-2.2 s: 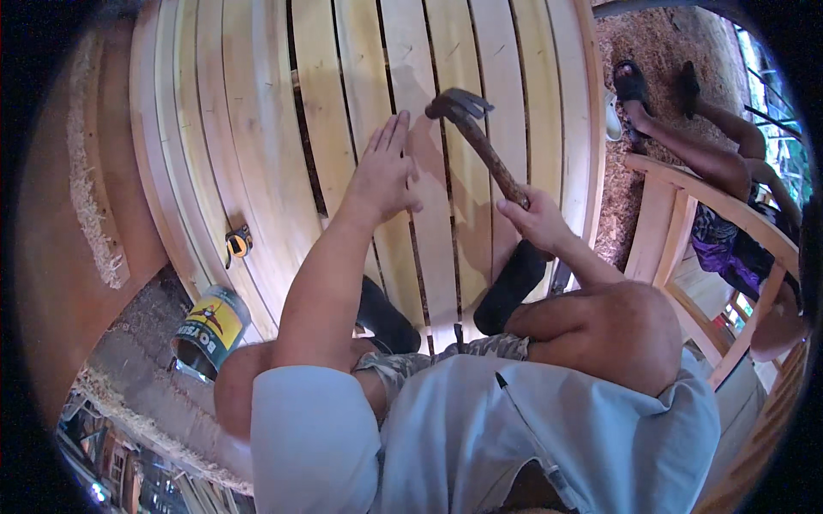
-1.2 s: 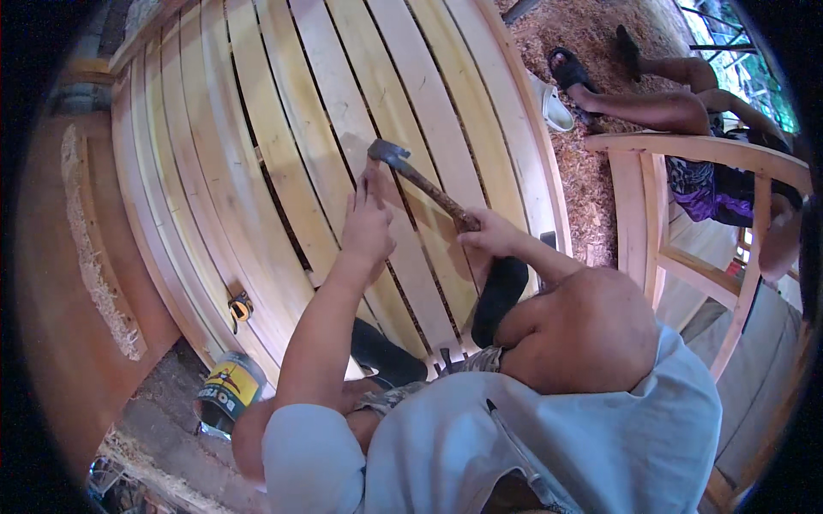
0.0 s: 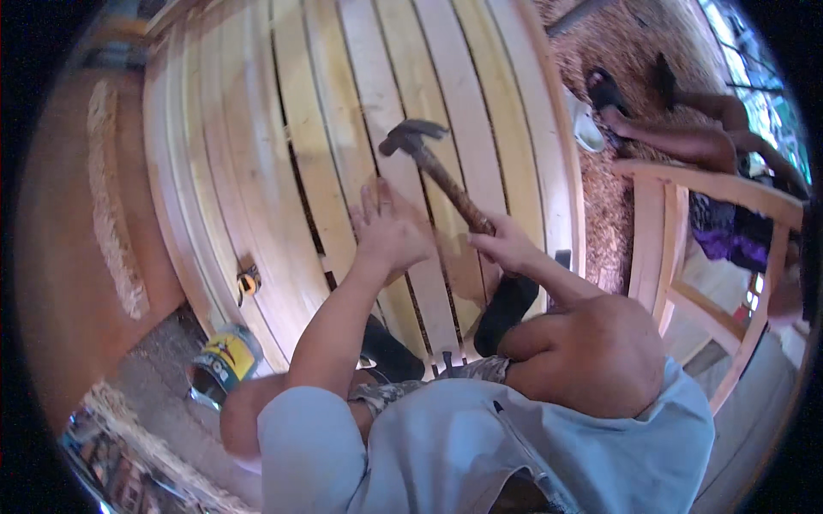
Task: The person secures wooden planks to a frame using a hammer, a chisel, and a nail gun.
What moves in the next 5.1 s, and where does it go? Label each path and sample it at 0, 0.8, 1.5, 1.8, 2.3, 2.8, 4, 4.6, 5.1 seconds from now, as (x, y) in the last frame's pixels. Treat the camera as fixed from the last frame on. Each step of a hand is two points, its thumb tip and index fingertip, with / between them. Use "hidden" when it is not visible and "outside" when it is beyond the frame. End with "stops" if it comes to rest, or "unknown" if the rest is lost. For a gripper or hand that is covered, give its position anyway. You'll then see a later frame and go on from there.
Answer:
claw hammer with wooden handle: (441, 177) (427, 134) (437, 161) (437, 125) (440, 146) (437, 126) (435, 117) (480, 226) (403, 238)
left hand: (427, 247)/(396, 205) (434, 254)/(413, 227) (438, 258)/(414, 236) (434, 257)/(414, 235) (434, 253)/(412, 240) (437, 247)/(411, 209) (434, 219)/(414, 190) (446, 210)/(436, 211) (412, 245)/(400, 240)
right hand: (469, 241)/(469, 232) (456, 175)/(466, 176) (468, 206)/(473, 202) (465, 172)/(471, 171) (463, 189)/(468, 185) (462, 172)/(470, 172) (455, 147)/(466, 149) (476, 254)/(479, 250) (549, 260)/(554, 242)

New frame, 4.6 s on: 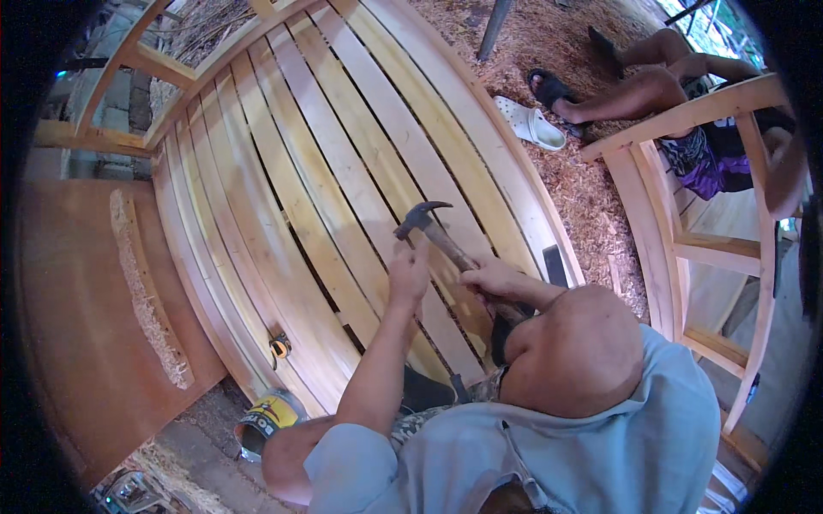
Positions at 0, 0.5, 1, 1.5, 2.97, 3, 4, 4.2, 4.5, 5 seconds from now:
claw hammer with wooden handle: (453, 251) (397, 282) (432, 291) (425, 290) (484, 235) stops
chisel with wooden handle: (556, 269) (554, 267) (554, 266) (493, 210) (410, 239) stops
left hand: (426, 247)/(420, 251) (410, 287)/(400, 286) (443, 294)/(427, 296) (493, 271)/(487, 253) (419, 242)/(424, 247) (420, 246)/(424, 252) (432, 268)/(426, 278) (433, 269)/(427, 280) (433, 269)/(429, 279) (435, 266)/(430, 274)
right hand: (463, 278)/(466, 274) (541, 264)/(541, 246) (549, 350)/(544, 334) (497, 231)/(492, 217) (480, 242)/(485, 227) (479, 242)/(483, 229) (477, 250)/(482, 250) (477, 250)/(481, 252) (478, 254)/(483, 254) (476, 248)/(481, 248)

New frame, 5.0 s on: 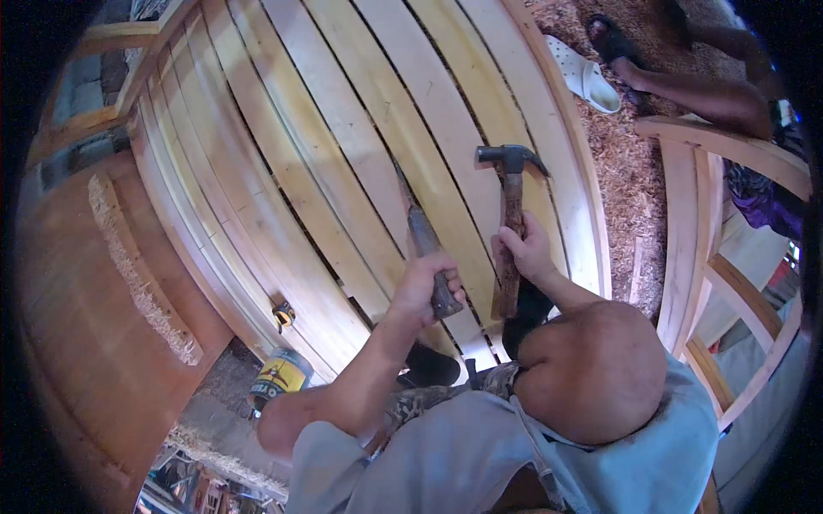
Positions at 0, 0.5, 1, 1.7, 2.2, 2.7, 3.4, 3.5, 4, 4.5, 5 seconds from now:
claw hammer with wooden handle: (512, 218) (511, 223) (523, 229) (529, 232) (536, 228) (525, 214) (507, 183) (501, 168) (460, 136) (467, 134) (463, 151)
left hand: (453, 260)/(447, 270) (445, 251)/(438, 256) (447, 245)/(441, 250) (456, 242)/(450, 246) (454, 243)/(446, 243) (455, 235)/(449, 241) (456, 239)/(450, 243) stops
right hand: (502, 230)/(506, 227) (499, 227)/(501, 220) (513, 230)/(513, 228) (524, 260)/(525, 261) (540, 280)/(541, 276) (531, 282)/(538, 271) (524, 233)/(531, 231) (527, 225)/(536, 223) (487, 174)/(495, 172) (494, 186)/(499, 183) (486, 185)/(493, 181)

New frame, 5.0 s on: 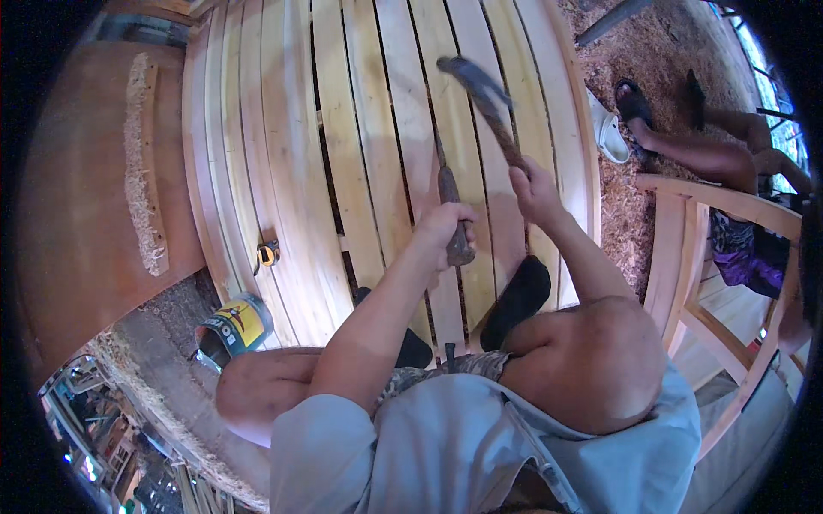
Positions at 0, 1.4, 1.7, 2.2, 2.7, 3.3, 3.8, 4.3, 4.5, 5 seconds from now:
claw hammer with wooden handle: (502, 131) (482, 97) (475, 128) (548, 219) (584, 207) (605, 182) (622, 182) (616, 175) (628, 172) (592, 142)
chisel with wooden handle: (450, 197) (447, 201) (441, 200) (482, 202) (519, 154) (580, 56) (571, 52) (567, 60) (568, 59) (451, 95)
left hand: (473, 214)/(467, 217) (470, 212)/(464, 217) (465, 217)/(458, 221) (502, 220)/(497, 228) (502, 188)/(484, 166) (593, 50)/(564, 29) (588, 34)/(583, 28) (571, 33)/(569, 29) (572, 34)/(571, 30) (410, 64)/(410, 56)
right hand: (510, 169)/(514, 172) (499, 146)/(504, 152) (494, 169)/(501, 176) (533, 260)/(533, 258) (573, 212)/(568, 219) (601, 175)/(592, 183) (635, 169)/(621, 172) (619, 154)/(605, 161) (635, 158)/(621, 160) (587, 174)/(577, 175)

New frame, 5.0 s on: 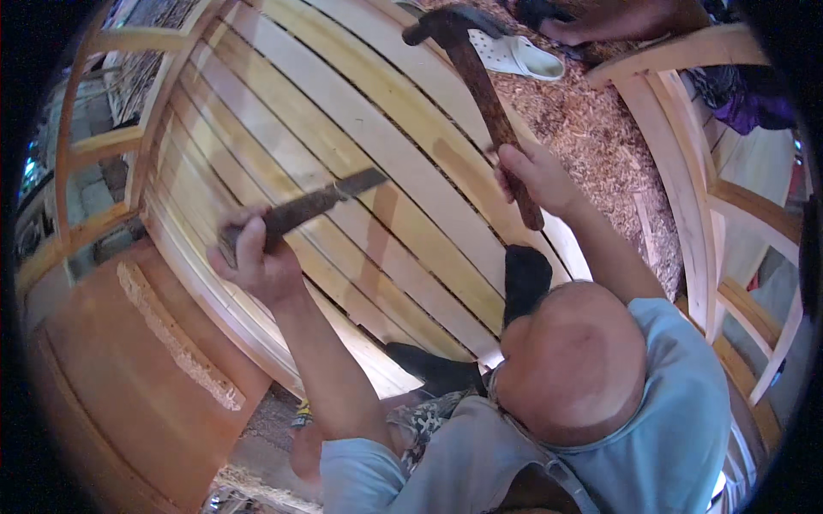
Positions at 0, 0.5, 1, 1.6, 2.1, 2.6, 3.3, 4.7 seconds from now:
claw hammer with wooden handle: (489, 108) (463, 92) (447, 124) (481, 185) (459, 194) (415, 274) (402, 264) (406, 280)
chisel with wooden handle: (304, 209) (303, 285) (306, 286) (282, 243) (267, 258) (290, 171) (325, 188) (298, 232)
left hand: (253, 222)/(250, 213) (275, 292)/(263, 296) (285, 287)/(269, 291) (251, 235)/(242, 234) (215, 231)/(214, 238) (274, 129)/(264, 151) (305, 165)/(298, 173) (287, 214)/(278, 217)
right hand: (503, 148)/(496, 152) (470, 155)/(469, 150) (467, 145)/(474, 139) (489, 221)/(495, 212) (474, 226)/(480, 209) (424, 303)/(416, 288) (395, 275)/(403, 274) (416, 308)/(415, 300)

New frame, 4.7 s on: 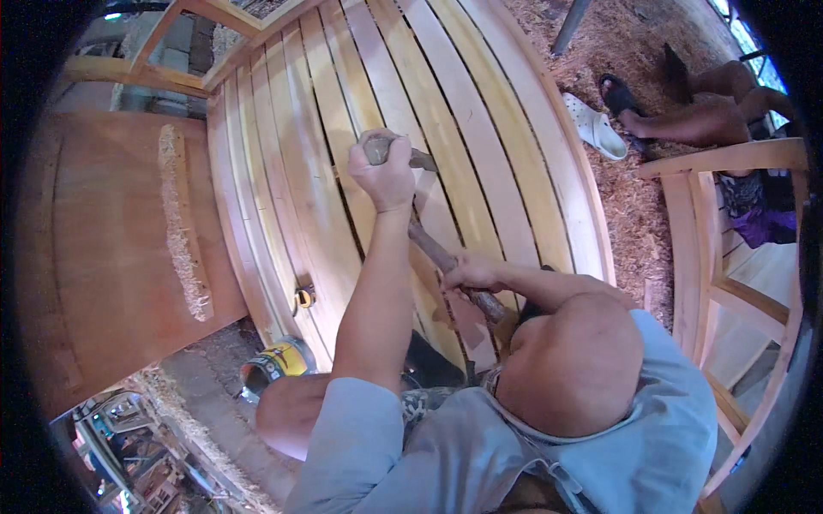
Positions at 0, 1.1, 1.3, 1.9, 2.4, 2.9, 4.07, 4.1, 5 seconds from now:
claw hammer with wooden handle: (445, 261) (510, 229) (518, 212) (540, 175) (542, 171) (516, 130) (501, 128) (507, 123) (512, 147)
chisel with wooden handle: (401, 155) (386, 179) (392, 185) (421, 179) (455, 173) (452, 177) (427, 176) (424, 174) (356, 195)
left hand: (401, 137)/(392, 135) (370, 184)/(360, 176) (384, 189)/(371, 185) (427, 184)/(416, 171) (467, 180)/(461, 165) (470, 184)/(464, 170) (437, 181)/(422, 170) (428, 182)/(413, 170) (349, 197)/(337, 194)
right hand: (443, 290)/(443, 283) (519, 281)/(518, 264) (519, 253)/(525, 240) (537, 204)/(540, 200) (542, 204)/(544, 196) (520, 163)/(523, 157) (508, 154)/(514, 156) (512, 156)/(517, 156) (522, 176)/(530, 180)

